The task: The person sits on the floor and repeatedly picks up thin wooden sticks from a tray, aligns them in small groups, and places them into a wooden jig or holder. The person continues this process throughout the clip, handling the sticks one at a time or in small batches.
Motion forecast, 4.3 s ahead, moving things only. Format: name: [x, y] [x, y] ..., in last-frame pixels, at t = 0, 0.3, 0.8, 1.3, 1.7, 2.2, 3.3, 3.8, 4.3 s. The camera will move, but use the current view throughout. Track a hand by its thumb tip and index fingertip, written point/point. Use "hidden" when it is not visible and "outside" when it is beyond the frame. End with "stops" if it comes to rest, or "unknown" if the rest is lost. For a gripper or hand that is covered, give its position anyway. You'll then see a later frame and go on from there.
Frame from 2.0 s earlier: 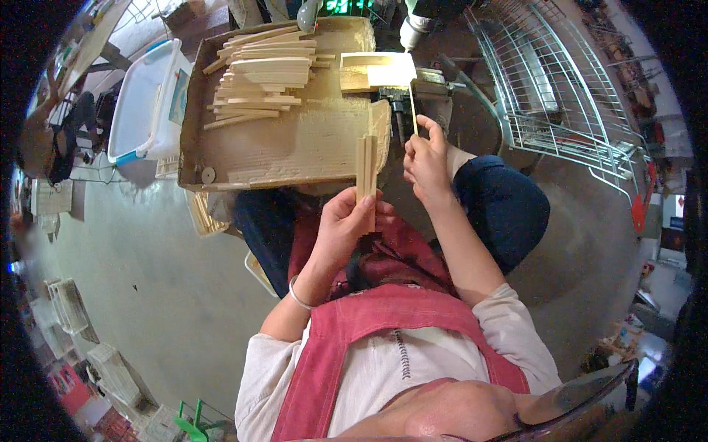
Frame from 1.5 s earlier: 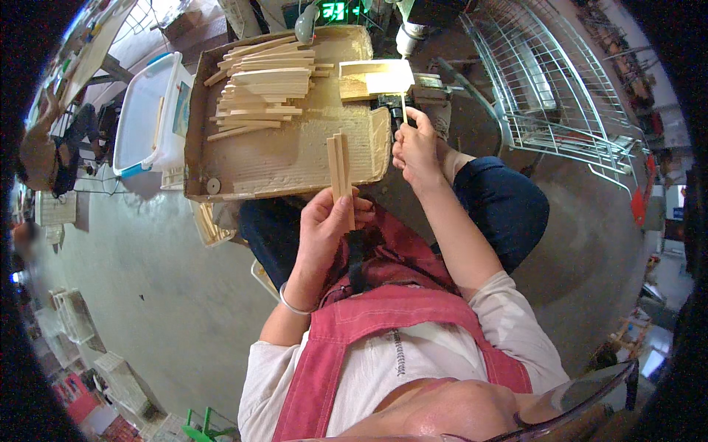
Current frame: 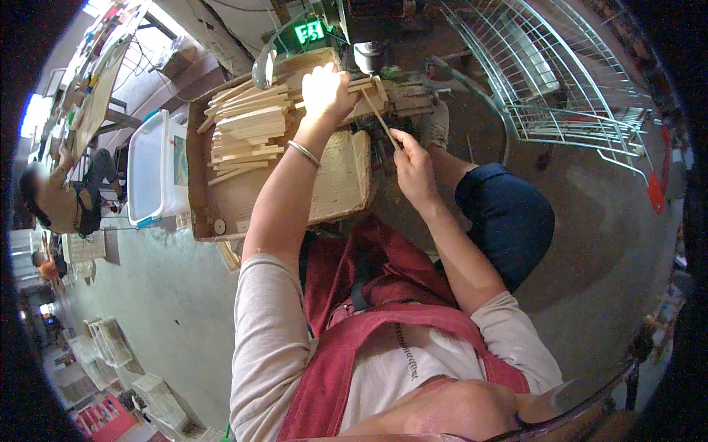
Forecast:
bundle of flat wooden sticks: [352, 86] [349, 85] [331, 93] stops
single thin wooden stick: [381, 119] [380, 116] [388, 126] [390, 128] [390, 129] [383, 119] [529, 51] hidden hidden
left hand: [358, 95]/[343, 86] [353, 94]/[339, 78] [321, 121]/[297, 108] [322, 117]/[310, 105] [319, 117]/[305, 106] [356, 93]/[353, 91] [364, 94]/[361, 95] stops
right hand: [398, 148]/[391, 133] [397, 148]/[391, 132] [397, 147]/[390, 131] [397, 146]/[391, 127] [396, 148]/[391, 131] [396, 147]/[391, 129] [512, 28]/[508, 48] outside outside

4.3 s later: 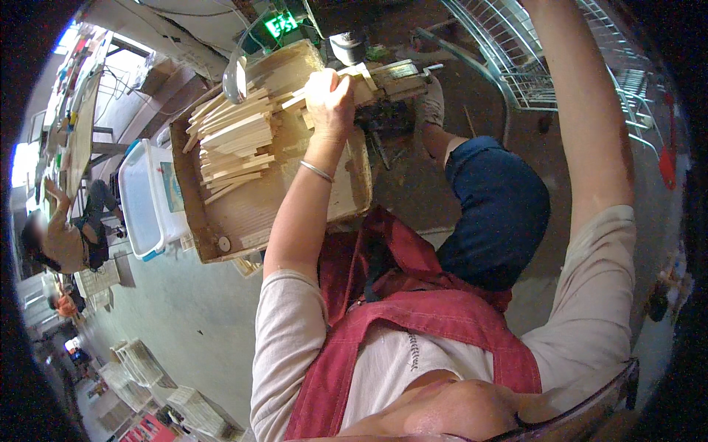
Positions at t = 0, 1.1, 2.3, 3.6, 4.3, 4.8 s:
bundle of flat wooden sticks: [321, 88] [323, 89] [318, 90] [323, 84] [320, 87] [268, 163]
left hand: [349, 87]/[348, 87] [349, 84]/[348, 85] [348, 83]/[346, 86] [347, 100]/[349, 92] [291, 99]/[292, 105] [280, 175]/[255, 169]

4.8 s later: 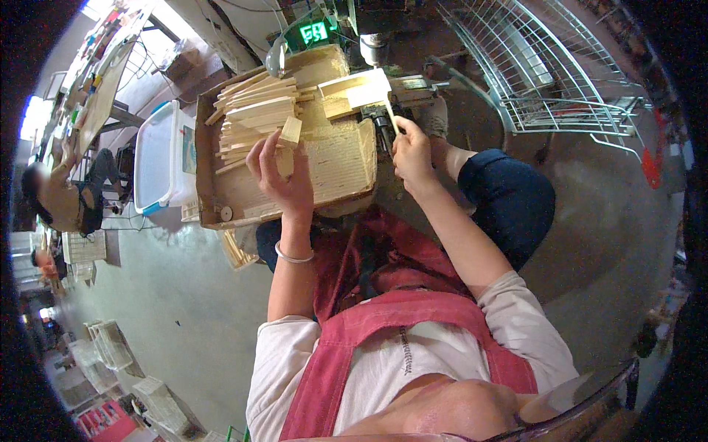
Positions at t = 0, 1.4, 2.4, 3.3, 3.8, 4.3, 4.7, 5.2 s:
bundle of flat wooden sticks: [291, 130] [354, 148] [309, 152] [343, 86] [341, 86] [353, 81] [343, 85] [341, 85]
single thin wooden stick: [392, 115] [350, 105] [380, 118] [392, 117] [392, 118] [386, 108] [391, 119] [391, 119]
left hand: [298, 145]/[280, 132] [353, 182]/[355, 172] [313, 177]/[317, 171] [327, 93]/[324, 96] [325, 93]/[305, 88] [362, 88]/[350, 80] [335, 102]/[308, 90] [324, 106]/[316, 98]
right hand: [393, 138]/[387, 125] [356, 142]/[352, 142] [376, 135]/[377, 116] [403, 134]/[395, 117] [401, 135]/[393, 117] stops

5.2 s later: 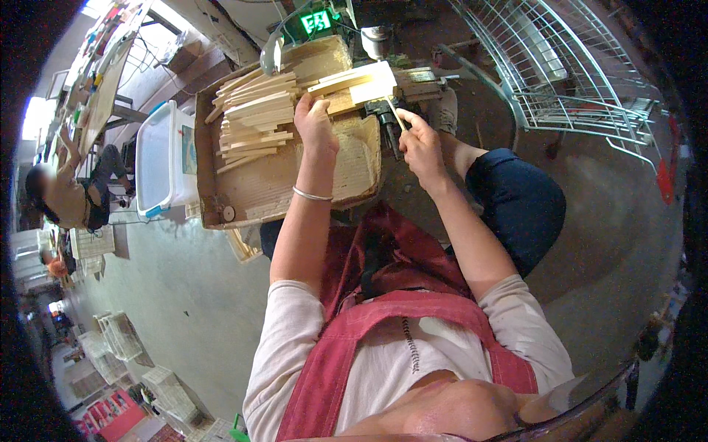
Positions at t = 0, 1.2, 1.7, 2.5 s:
single thin wooden stick: [396, 115] [478, 88] hidden hidden
left hand: [326, 101]/[318, 92] [376, 80]/[367, 79] stops
right hand: [403, 132]/[396, 111] [483, 137]/[476, 124] outside outside

